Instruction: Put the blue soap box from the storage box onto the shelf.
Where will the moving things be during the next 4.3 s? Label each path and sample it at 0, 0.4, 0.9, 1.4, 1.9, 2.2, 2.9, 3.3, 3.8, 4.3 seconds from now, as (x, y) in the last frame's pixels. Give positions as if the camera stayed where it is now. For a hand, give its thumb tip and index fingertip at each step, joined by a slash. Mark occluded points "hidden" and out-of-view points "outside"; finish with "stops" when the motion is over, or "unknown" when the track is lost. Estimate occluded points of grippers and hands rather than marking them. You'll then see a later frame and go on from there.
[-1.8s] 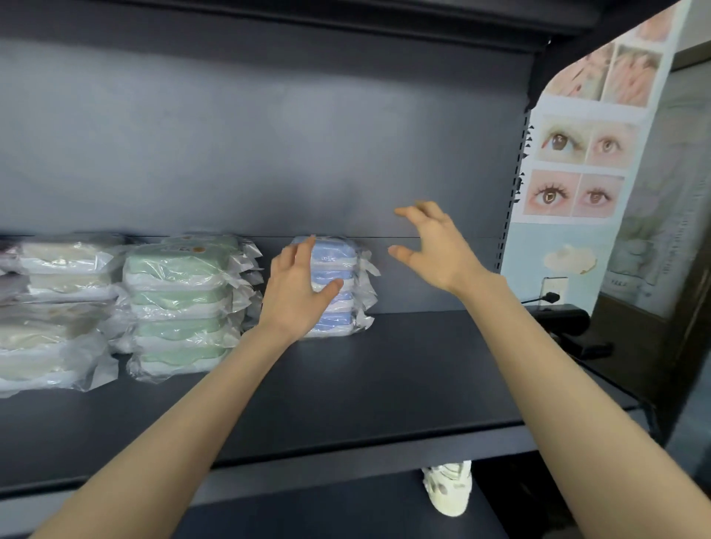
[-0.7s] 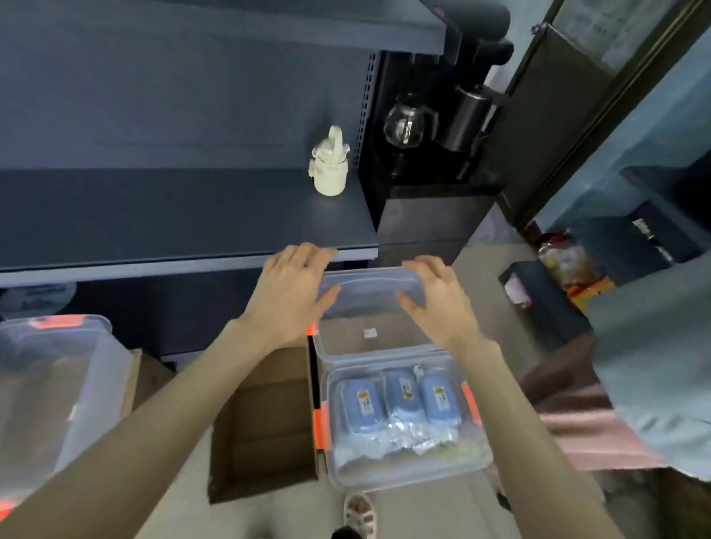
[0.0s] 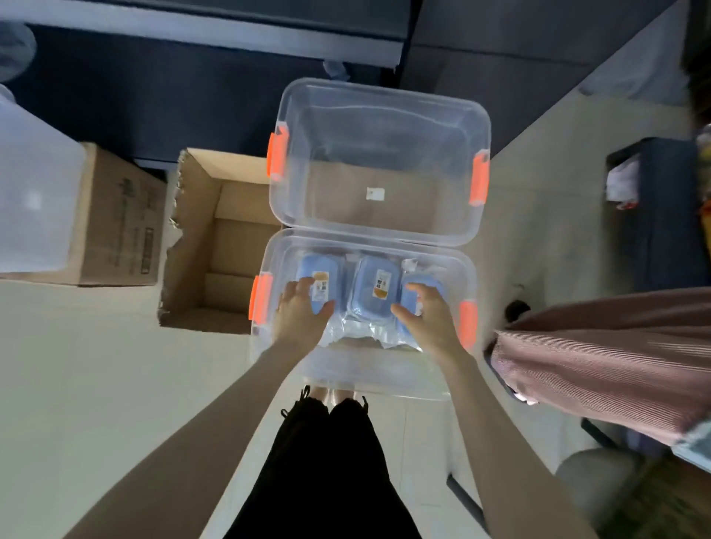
wrapped blue soap box: (320, 280) (320, 280) (315, 286) (207, 264) outside hidden hidden hidden hidden hidden
wrapped blue soap box: (374, 288) (374, 288) (368, 295) (308, 245) outside hidden hidden hidden hidden hidden
left hand: (332, 301)/(313, 278) (326, 292)/(292, 289) (319, 292)/(293, 285) (178, 264)/(200, 265) outside unknown
right hand: (392, 307)/(403, 287) (356, 293)/(384, 282) (343, 302)/(375, 300) (286, 248)/(316, 234) outside unknown

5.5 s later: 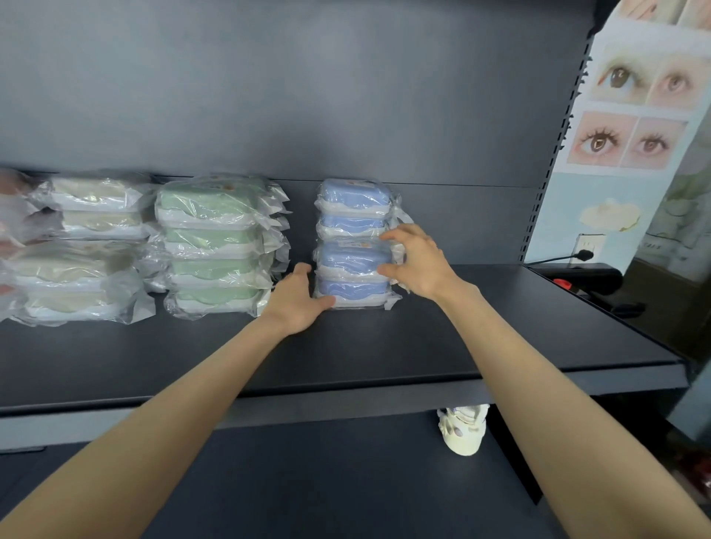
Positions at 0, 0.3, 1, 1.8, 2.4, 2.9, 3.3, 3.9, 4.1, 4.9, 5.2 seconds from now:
wrapped blue soap box: outside outside outside outside outside outside outside outside outside (326, 285) (339, 255)
wrapped blue soap box: outside outside outside outside outside outside outside outside outside (401, 246) (390, 218)
left hand: (333, 299)/(307, 268) (393, 312)/(381, 266) outside outside outside outside outside unknown
right hand: (379, 266)/(380, 234) (473, 305)/(474, 260) outside outside outside outside outside outside outside/(614, 534) (409, 257)/(437, 209) (393, 218)/(423, 202)

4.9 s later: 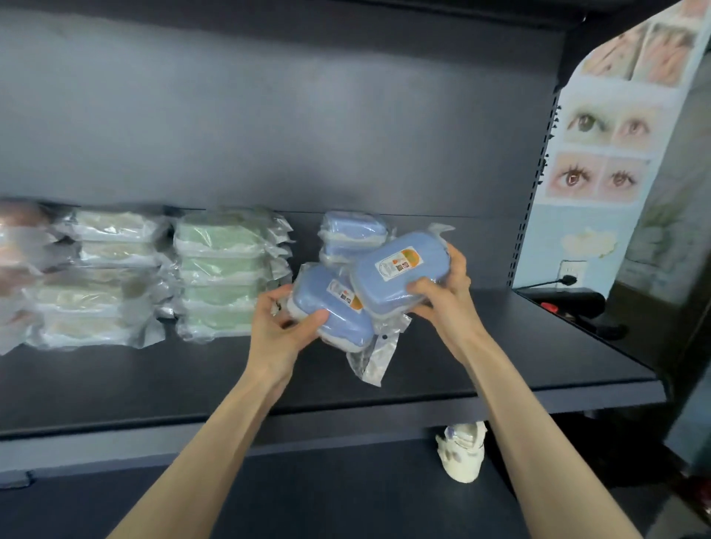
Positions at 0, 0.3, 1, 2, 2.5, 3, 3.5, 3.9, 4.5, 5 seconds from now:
wrapped blue soap box: (332, 308) (342, 281) (358, 268) stops
wrapped blue soap box: (400, 272) (389, 247) (368, 232) (362, 236) (365, 235) (358, 236) stops
left hand: (325, 312)/(296, 290) (333, 284)/(307, 270) (360, 270)/(325, 265) (350, 299)/(318, 260) (348, 304)/(323, 257) (343, 299)/(316, 259) (350, 305)/(321, 259) (352, 317)/(320, 260) (347, 311)/(318, 269) (338, 292)/(315, 249)
right hand: (408, 282)/(431, 239) (392, 247)/(418, 233) (371, 227)/(401, 213) (362, 258)/(388, 218) (367, 258)/(390, 219) (362, 258)/(381, 221) (368, 258)/(383, 222) (369, 257)/(385, 221) (369, 257)/(386, 220) (385, 253)/(400, 213)

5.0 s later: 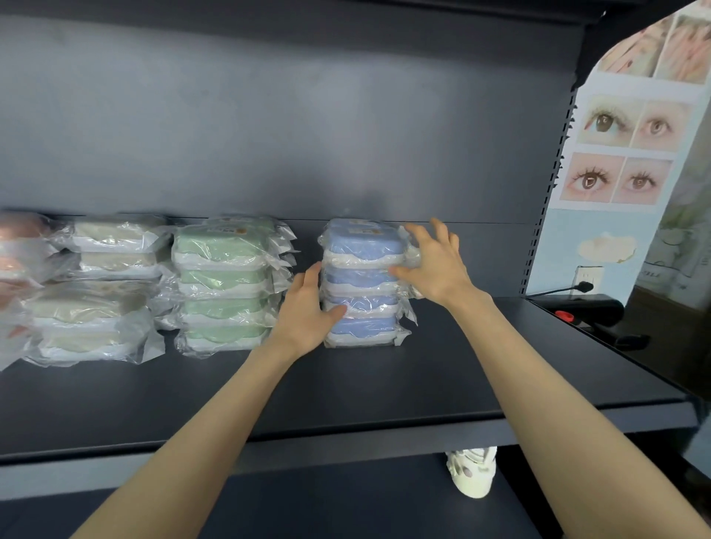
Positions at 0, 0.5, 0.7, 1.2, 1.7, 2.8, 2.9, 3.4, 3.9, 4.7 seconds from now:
left hand: (342, 306)/(318, 261) (496, 375)/(473, 316) outside/(637, 521) outside outside outside outside outside unknown
right hand: (391, 264)/(407, 222) (579, 346)/(579, 294) outside outside outside outside outside outside outside unknown

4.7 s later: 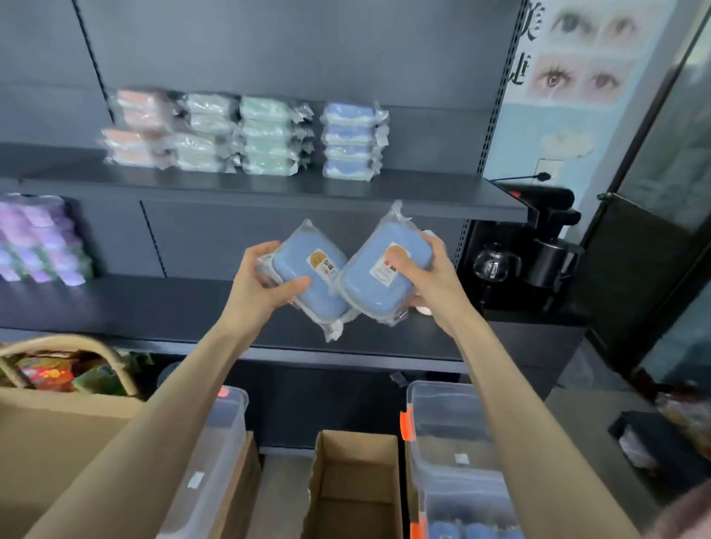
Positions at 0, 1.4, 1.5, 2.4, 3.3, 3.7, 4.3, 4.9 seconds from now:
wrapped blue soap box: (312, 275) (337, 173) (342, 176) stops
wrapped blue soap box: (386, 269) (342, 142) (344, 149) (343, 154) stops
left hand: (308, 283)/(283, 249) (333, 180)/(317, 169) (339, 178)/(321, 172) (332, 179)/(327, 176) (328, 178)/(322, 176) (320, 169)/(310, 149) (401, 191)/(396, 160) (471, 413)/(467, 389)
right hand: (389, 251)/(409, 230) (349, 148)/(357, 133) (348, 153)/(361, 144) (349, 160)/(359, 143) (349, 160)/(359, 146) (355, 157)/(366, 133) (447, 203)/(457, 176) (523, 425)/(525, 403)

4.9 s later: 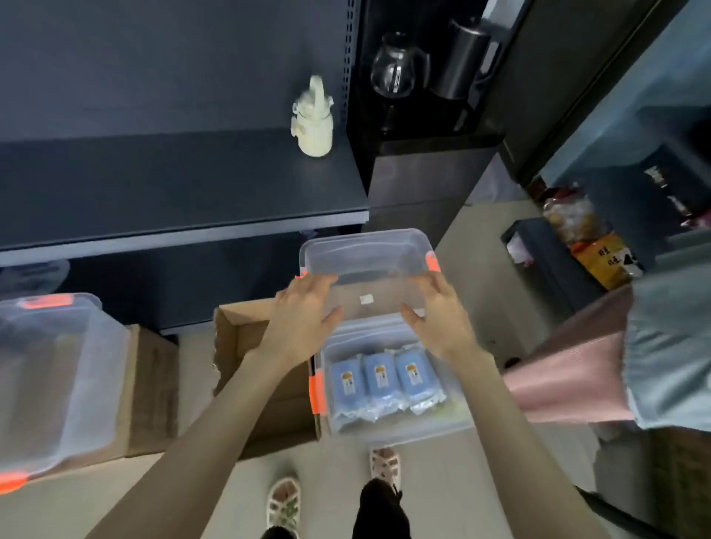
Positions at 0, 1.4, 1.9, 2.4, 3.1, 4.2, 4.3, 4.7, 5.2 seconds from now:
wrapped blue soap box: (381, 378) (390, 375) (362, 357) (149, 467) hidden outside outside outside outside
wrapped blue soap box: (416, 373) (420, 372) (420, 336) (267, 392) outside hidden outside outside outside
left hand: (339, 306)/(337, 275) (399, 377)/(372, 381) (364, 355)/(334, 359) (179, 410)/(152, 367) outside outside outside outside outside
right hand: (403, 303)/(409, 274) (412, 375)/(428, 370) (411, 328)/(414, 321) (277, 344)/(304, 300) outside outside outside outside outside

